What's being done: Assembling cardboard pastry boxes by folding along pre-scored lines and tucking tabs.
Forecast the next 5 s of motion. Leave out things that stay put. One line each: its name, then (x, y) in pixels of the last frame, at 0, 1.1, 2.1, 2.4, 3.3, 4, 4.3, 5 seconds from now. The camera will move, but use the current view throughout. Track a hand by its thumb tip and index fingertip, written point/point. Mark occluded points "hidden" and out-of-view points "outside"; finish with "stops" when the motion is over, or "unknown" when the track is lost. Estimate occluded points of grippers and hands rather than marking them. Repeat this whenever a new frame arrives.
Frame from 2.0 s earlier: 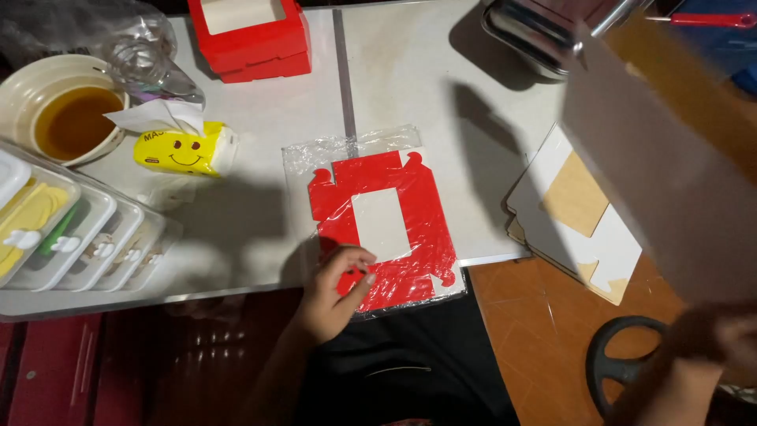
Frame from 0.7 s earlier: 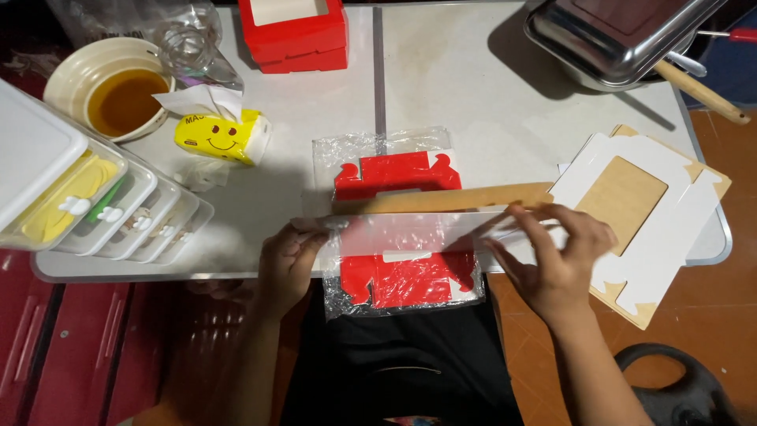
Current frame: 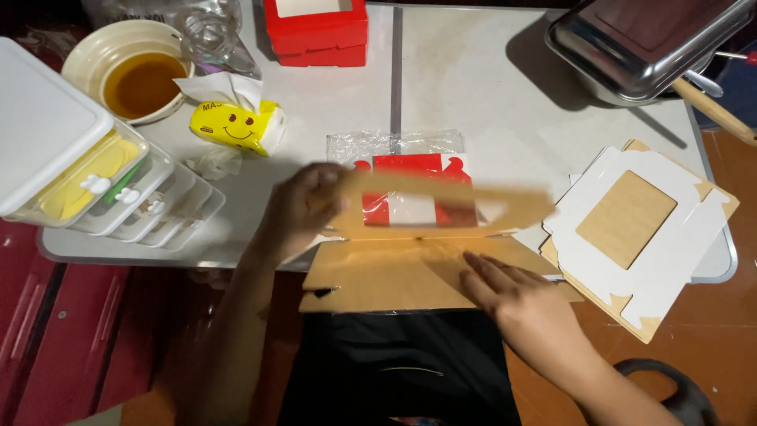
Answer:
brown and white cardboard pastry box with window: (428, 237) (420, 197) (410, 190) stops
stack of flat white and brown box blanks: (633, 227) (633, 227) (632, 222) (686, 207) outside outside outside outside
left hand: (346, 200)/(341, 176) (414, 204)/(406, 163) (434, 274)/(428, 217) stops
right hand: (488, 295)/(471, 277) (451, 280)/(446, 268) (663, 294)/(655, 310) (726, 308)/(732, 332) outside outside (714, 369)/(740, 339) (674, 338)/(694, 311)

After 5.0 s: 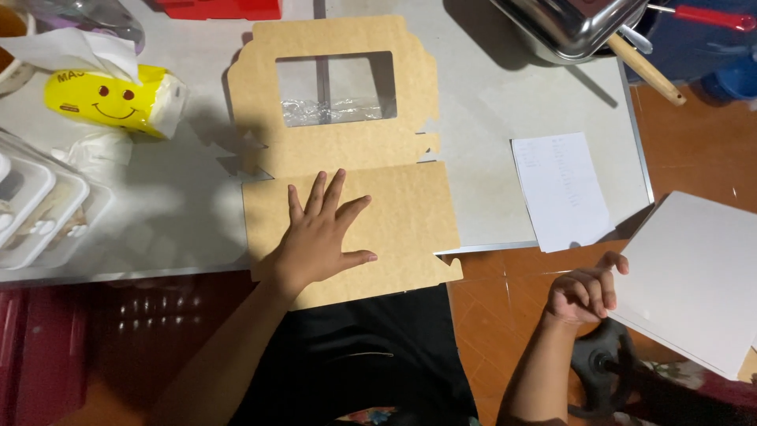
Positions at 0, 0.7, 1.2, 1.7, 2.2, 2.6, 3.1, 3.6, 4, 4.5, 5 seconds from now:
stack of flat white and brown box blanks: (690, 284) (684, 285) (684, 287) (686, 284) (683, 283) (680, 282) (691, 291) (632, 261) (599, 194) (566, 182) (566, 182)
left hand: (376, 257)/(365, 198) (378, 256)/(366, 197) (378, 255)/(366, 197) (378, 256)/(366, 196) (379, 256)/(367, 196) (379, 255)/(366, 195) (378, 255)/(366, 195) (378, 255)/(368, 195) (372, 297)/(361, 236) (344, 280)/(343, 278) (348, 281)/(355, 273)
right hand: (607, 303)/(625, 275) (604, 305)/(624, 275) (599, 305)/(623, 277) (600, 306)/(625, 276) (596, 300)/(620, 274) (594, 303)/(617, 275) (611, 317)/(633, 283) (643, 339)/(622, 348) (604, 273)/(601, 263) (565, 262)/(582, 255) (388, 263)/(387, 258)

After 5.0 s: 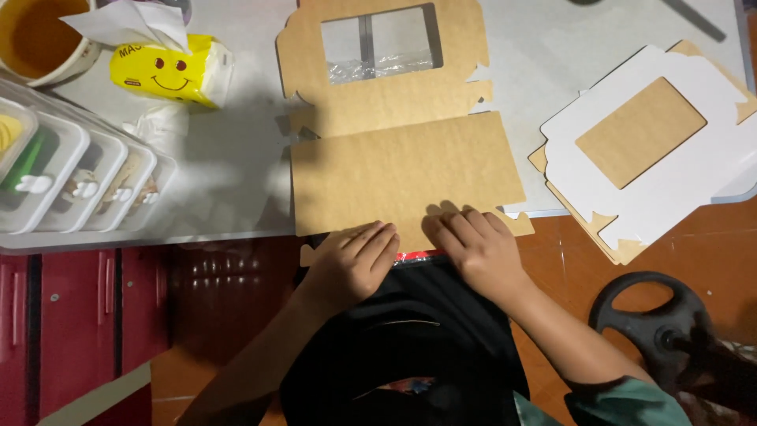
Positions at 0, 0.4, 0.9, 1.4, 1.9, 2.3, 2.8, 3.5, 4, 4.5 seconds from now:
left hand: (393, 247)/(400, 239) (385, 233)/(385, 231) (382, 219)/(386, 193) (384, 210)/(361, 152) (384, 206)/(358, 145) (306, 184)/(269, 165) (326, 194)/(287, 171) (372, 183)/(340, 164) (360, 164)/(348, 172) (389, 175)/(362, 130)
right hand: (434, 229)/(434, 224) (426, 231)/(433, 223) (421, 215)/(429, 181) (411, 195)/(428, 151) (412, 196)/(417, 147) (409, 216)/(407, 203) (441, 196)/(444, 184) (472, 179)/(479, 138) (395, 188)/(443, 140) (391, 192)/(441, 142)

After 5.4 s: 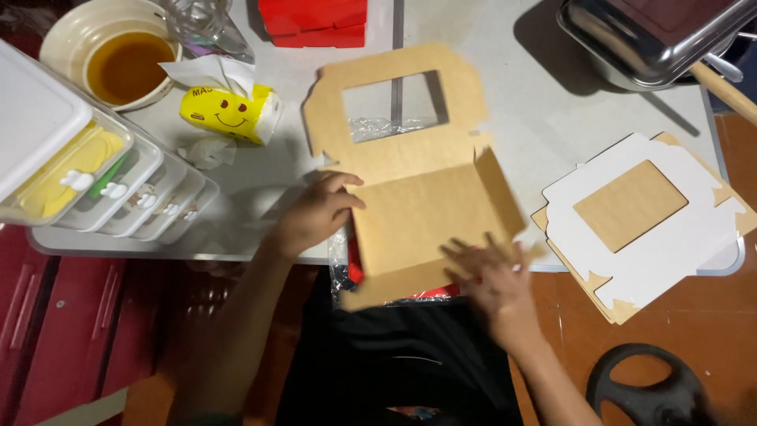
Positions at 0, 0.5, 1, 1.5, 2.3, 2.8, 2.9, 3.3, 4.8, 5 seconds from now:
brown and white cardboard pastry box with window: (412, 174) (427, 178) (425, 170) (420, 168) (415, 165) (412, 164) (410, 161) (406, 163) stops
left hand: (347, 208)/(363, 210) (420, 255)/(417, 253) (444, 251)/(453, 254) (450, 250)/(453, 249) (448, 247)/(447, 249) (447, 239)/(447, 244) (448, 238)/(448, 243) (446, 240)/(447, 244) (454, 245)/(455, 245) (452, 245)/(453, 244)
right hand: (455, 283)/(444, 258) (463, 281)/(505, 223) (461, 272)/(479, 237) (454, 266)/(532, 229) (470, 257)/(482, 262) (482, 251)/(488, 259) (477, 250)/(485, 258) (471, 244)/(483, 252) (461, 250)/(467, 250) (453, 254)/(460, 253)

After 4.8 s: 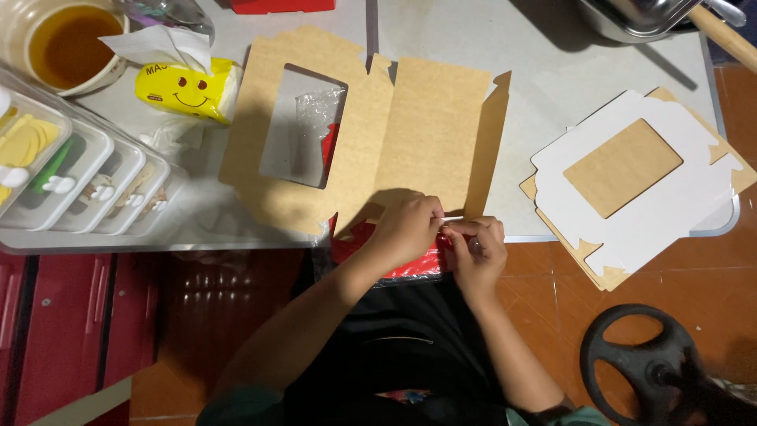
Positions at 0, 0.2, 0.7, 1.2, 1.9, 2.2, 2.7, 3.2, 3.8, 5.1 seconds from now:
brown and white cardboard pastry box with window: (378, 136) (377, 138) (371, 141) (372, 142) (367, 145) (365, 143) (365, 138) (364, 141) (367, 145) (559, 194)
left hand: (436, 222)/(438, 222) (434, 222)/(435, 221) (436, 217)/(431, 221) (435, 220)/(431, 228) (447, 228)/(457, 234) (445, 228)/(455, 235) (458, 232)/(452, 231) (442, 236)/(437, 230) (425, 192)/(421, 197) (450, 57)/(466, 63)
right hand: (443, 227)/(449, 227) (436, 232)/(442, 231) (449, 235)/(445, 223) (460, 237)/(448, 219) (451, 233)/(454, 218) (451, 233)/(451, 224) (455, 231)/(460, 236) (459, 239)/(459, 227) (457, 235)/(508, 189) (569, 175)/(526, 158)

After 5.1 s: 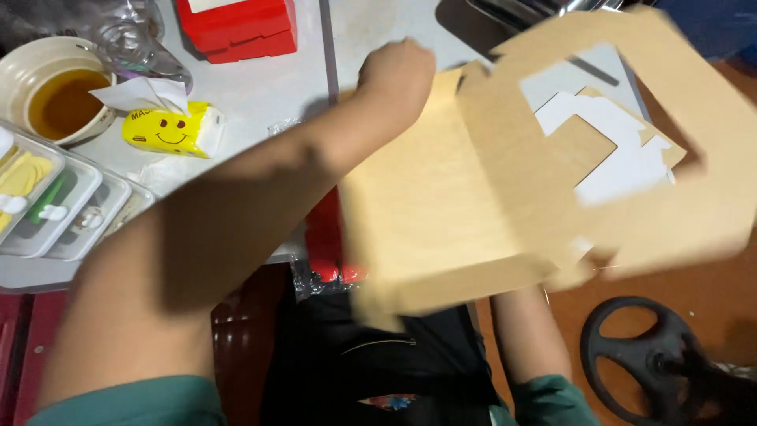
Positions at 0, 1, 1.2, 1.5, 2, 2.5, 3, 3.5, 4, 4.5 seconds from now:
brown and white cardboard pastry box with window: (509, 183) (435, 260) (430, 267) (431, 277) (442, 276) (432, 274) (435, 274) (430, 271) (434, 270) (426, 271)
left hand: (396, 77)/(412, 81) (385, 189)/(396, 185) (387, 197)/(395, 193) (390, 211)/(396, 210) (391, 200)/(391, 208) (395, 194)/(394, 200) (395, 186)/(393, 196) (403, 188)/(402, 191) (395, 189)/(400, 188) (398, 191)/(407, 191)
right hand: (508, 163)/(471, 153) (446, 165)/(425, 159) (444, 165)/(424, 162) (447, 182)/(431, 182) (449, 180)/(438, 182) (424, 175)/(421, 177) (418, 180)/(414, 171) (421, 174)/(412, 164) (434, 162)/(424, 155) (428, 172)/(423, 156)

